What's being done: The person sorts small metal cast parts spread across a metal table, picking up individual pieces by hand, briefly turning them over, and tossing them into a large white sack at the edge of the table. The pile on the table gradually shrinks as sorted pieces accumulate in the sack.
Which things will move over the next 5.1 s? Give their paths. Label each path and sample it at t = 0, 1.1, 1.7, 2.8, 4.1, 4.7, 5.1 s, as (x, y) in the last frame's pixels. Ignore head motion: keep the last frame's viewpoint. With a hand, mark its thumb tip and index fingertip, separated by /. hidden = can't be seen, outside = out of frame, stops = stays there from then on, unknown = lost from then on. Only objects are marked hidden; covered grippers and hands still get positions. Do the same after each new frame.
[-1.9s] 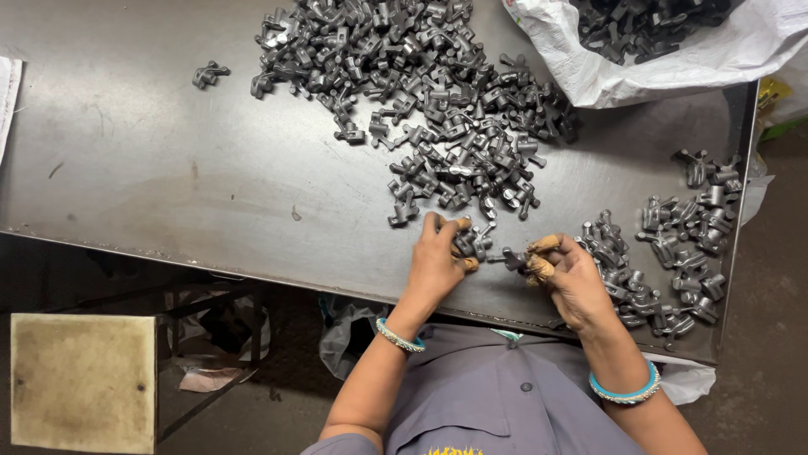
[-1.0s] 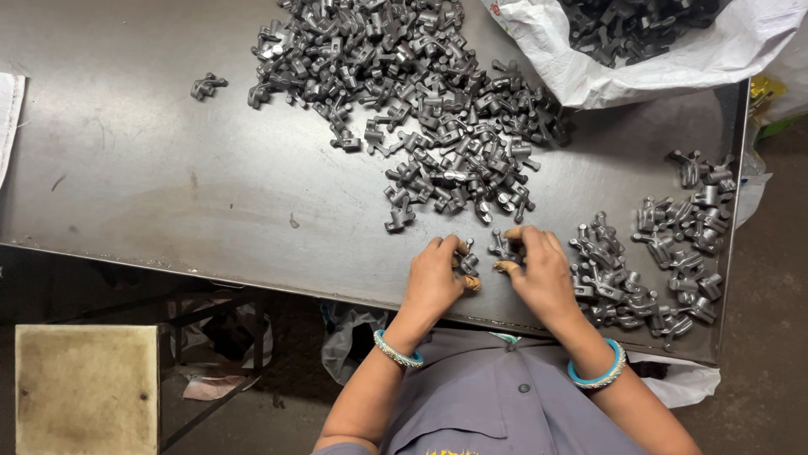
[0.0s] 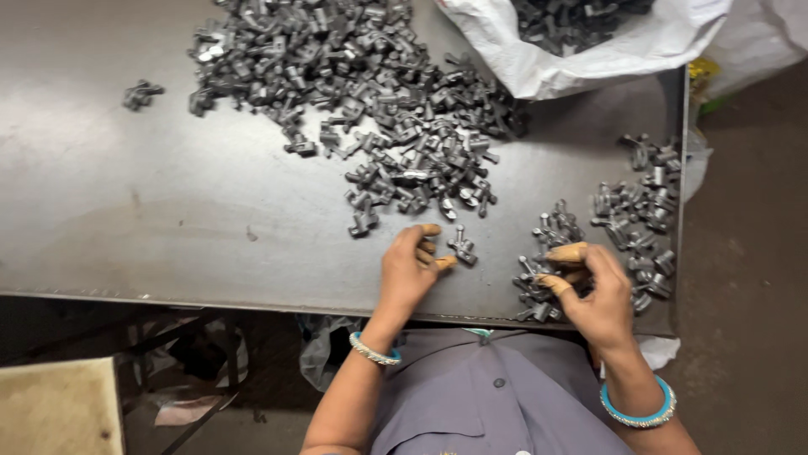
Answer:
small metal rocker casting: (462, 248) (361, 27) (464, 51) hidden hidden hidden hidden
left hand: (452, 255)/(438, 226) (311, 3)/outside (401, 48)/(389, 11) outside outside outside outside
right hand: (547, 276)/(554, 256) (351, 16)/outside (446, 16)/(446, 12) (448, 4)/outside outside outside outside

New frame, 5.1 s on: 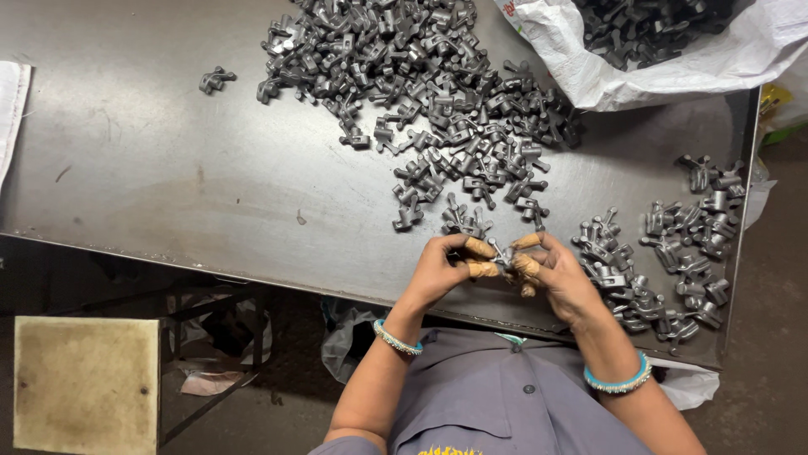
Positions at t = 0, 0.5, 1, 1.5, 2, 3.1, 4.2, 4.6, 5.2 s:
small metal rocker casting: (477, 226) (464, 256) (511, 279) (529, 280) (619, 175) hidden hidden hidden hidden
small metal rocker casting: hidden hidden (475, 279) (495, 280) (516, 282) (604, 248) hidden hidden hidden
small metal rocker casting: hidden hidden hidden hidden hidden hidden (576, 293) (629, 218) hidden
left hand: (483, 266)/(492, 253) (438, 278)/(439, 232) (458, 284)/(463, 252) (512, 295)/(512, 270) (497, 275)/(484, 261) (498, 284)/(487, 251) (544, 308)/(558, 286) (500, 298)/(493, 280) (481, 315)/(470, 274)
right hand: (521, 257)/(511, 244) (459, 282)/(472, 237) (520, 280)/(522, 268) (555, 283)/(550, 271) (620, 241)/(628, 209) (628, 271)/(614, 234) (604, 291)/(598, 273) (616, 251)/(624, 216) (526, 287)/(538, 265)

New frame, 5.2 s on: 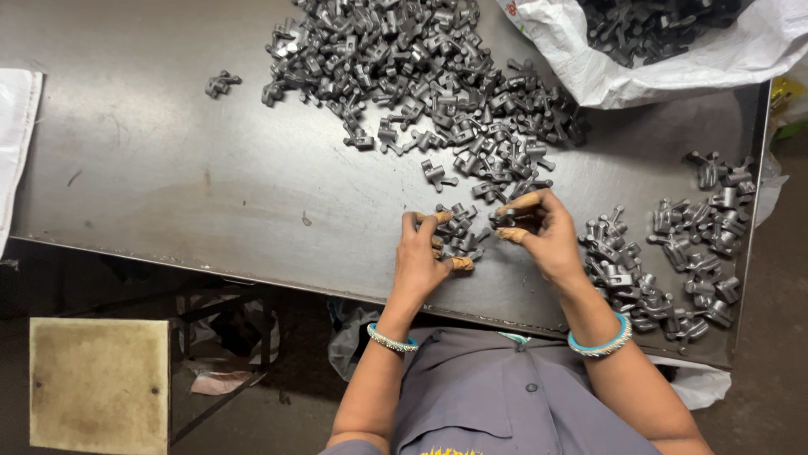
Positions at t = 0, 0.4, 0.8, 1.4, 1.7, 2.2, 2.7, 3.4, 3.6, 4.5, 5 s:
small metal rocker casting: (504, 221) (505, 260) hidden hidden hidden hidden hidden hidden hidden hidden hidden
small metal rocker casting: hidden hidden hidden (496, 237) (520, 253) hidden hidden hidden hidden hidden hidden
small metal rocker casting: hidden hidden hidden hidden hidden (515, 244) (533, 236) hidden hidden hidden hidden
small metal rocker casting: hidden hidden hidden hidden hidden hidden hidden (512, 266) (520, 273) (605, 205) hidden
left hand: (454, 262)/(442, 219) (481, 284)/(473, 247) (466, 273)/(460, 265) (477, 239)/(477, 219) (495, 251)/(494, 235) (469, 235)/(479, 213) (510, 241)/(508, 224) (489, 281)/(495, 242) (499, 279)/(504, 246) (517, 249)/(511, 235) (502, 242)/(506, 202)
right hand: (496, 224)/(507, 200) (514, 262)/(508, 231) (474, 237)/(474, 203) (505, 240)/(501, 222) (530, 230)/(529, 217) (537, 246)/(517, 227) (555, 241)/(541, 227) (528, 275)/(515, 250) (543, 272)/(539, 253) (611, 205)/(610, 181) (528, 241)/(533, 221)

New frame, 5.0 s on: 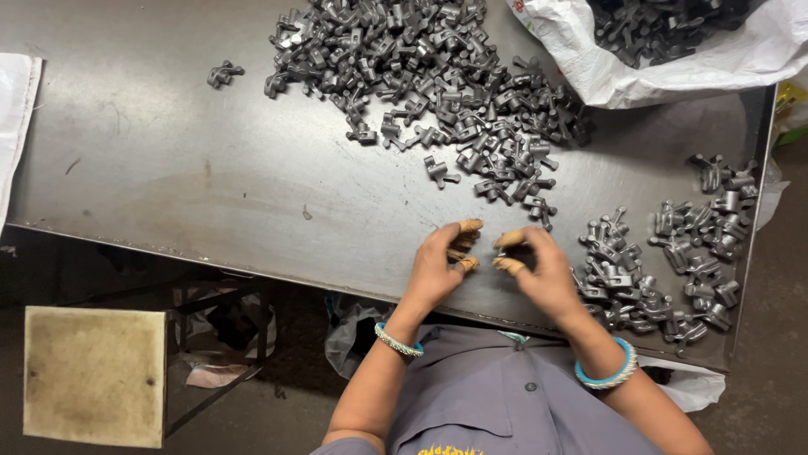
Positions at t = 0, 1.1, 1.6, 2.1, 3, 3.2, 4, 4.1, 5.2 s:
small metal rocker casting: hidden hidden (530, 247) (511, 248) hidden hidden hidden hidden hidden
small metal rocker casting: (439, 172) (439, 172) (439, 172) (439, 172) (439, 172) (439, 172) (434, 197) (435, 211) (459, 216)
left hand: (472, 262)/(475, 223) (502, 198)/(513, 145) (492, 257)/(508, 218) (479, 255)/(484, 239) (474, 247)/(461, 216) (479, 243)/(466, 210) (446, 222)/(436, 179) (446, 227)/(437, 191) (464, 238)/(459, 226)
right hand: (497, 261)/(502, 242) (541, 213)/(559, 176) (542, 257)/(545, 232) (532, 233)/(519, 234) (504, 246)/(504, 211) (527, 245)/(522, 218) (488, 247)/(490, 220) (471, 238)/(465, 216) (503, 263)/(498, 251)

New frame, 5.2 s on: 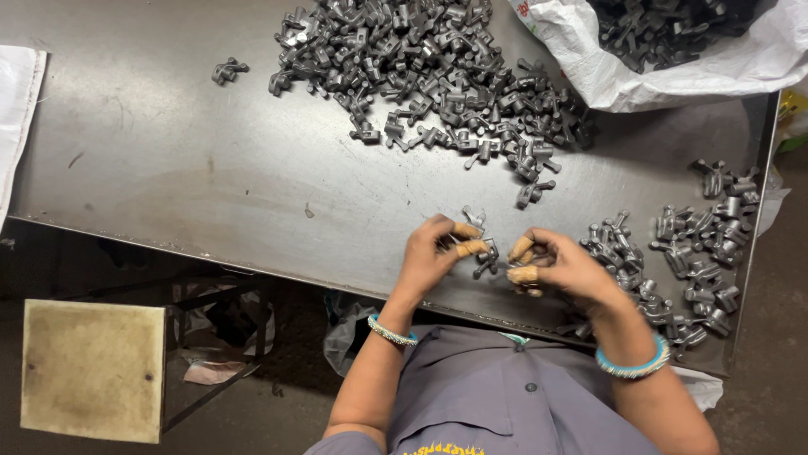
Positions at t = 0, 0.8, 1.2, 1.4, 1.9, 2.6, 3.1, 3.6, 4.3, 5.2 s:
small metal rocker casting: (472, 222) (472, 229) (472, 222) (481, 231) (489, 238) (558, 204) hidden hidden hidden hidden
small metal rocker casting: (486, 259) (501, 263) (514, 265) (544, 243) hidden hidden hidden hidden hidden hidden
left hand: (477, 245)/(472, 233) (452, 234)/(457, 215) (470, 235)/(472, 216) (476, 242)/(478, 227) (456, 233)/(458, 208) (496, 239)/(496, 215) (521, 193)/(532, 155) (537, 175)/(546, 158) (483, 236)/(495, 217) (449, 185)/(454, 124)
right hand: (516, 271)/(511, 259) (508, 270)/(509, 246) (531, 269)/(516, 253) (533, 255)/(527, 235) (494, 247)/(500, 223) (550, 208)/(558, 182) (540, 304)/(540, 290) (515, 212)/(564, 175) (530, 276)/(540, 252) (502, 284)/(503, 260)

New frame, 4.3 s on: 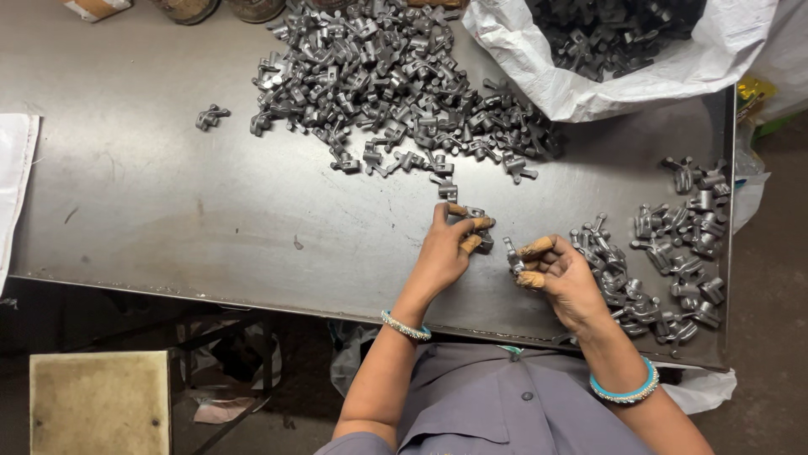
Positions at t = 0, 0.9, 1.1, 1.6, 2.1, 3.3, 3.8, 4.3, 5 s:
small metal rocker casting: hidden (474, 252) (476, 258) (487, 286) (505, 270) hidden hidden hidden hidden
small metal rocker casting: hidden (479, 236) (479, 236) (479, 236) (479, 236) (515, 248) (583, 86) hidden hidden
small metal rocker casting: hidden hidden hidden (461, 198) (461, 198) (461, 198) (461, 198) (471, 182) (583, 106)
small metal rocker casting: hidden hidden hidden hidden (434, 227) (439, 222) (437, 237) (439, 209) (445, 222)
left hand: (475, 238)/(484, 220) (437, 195)/(435, 139) (430, 201)/(437, 146) (446, 238)/(454, 197) (441, 243)/(430, 207) (496, 259)/(499, 245) (462, 247)/(442, 224) (454, 229)/(434, 194) (449, 238)/(443, 207)
right hand: (523, 272)/(530, 248) (497, 281)/(494, 258) (482, 275)/(470, 261) (487, 301)/(496, 271) (513, 256)/(504, 244) (528, 240)/(520, 240) (537, 181)/(530, 157) (457, 183)/(468, 163) (560, 131)/(564, 107)

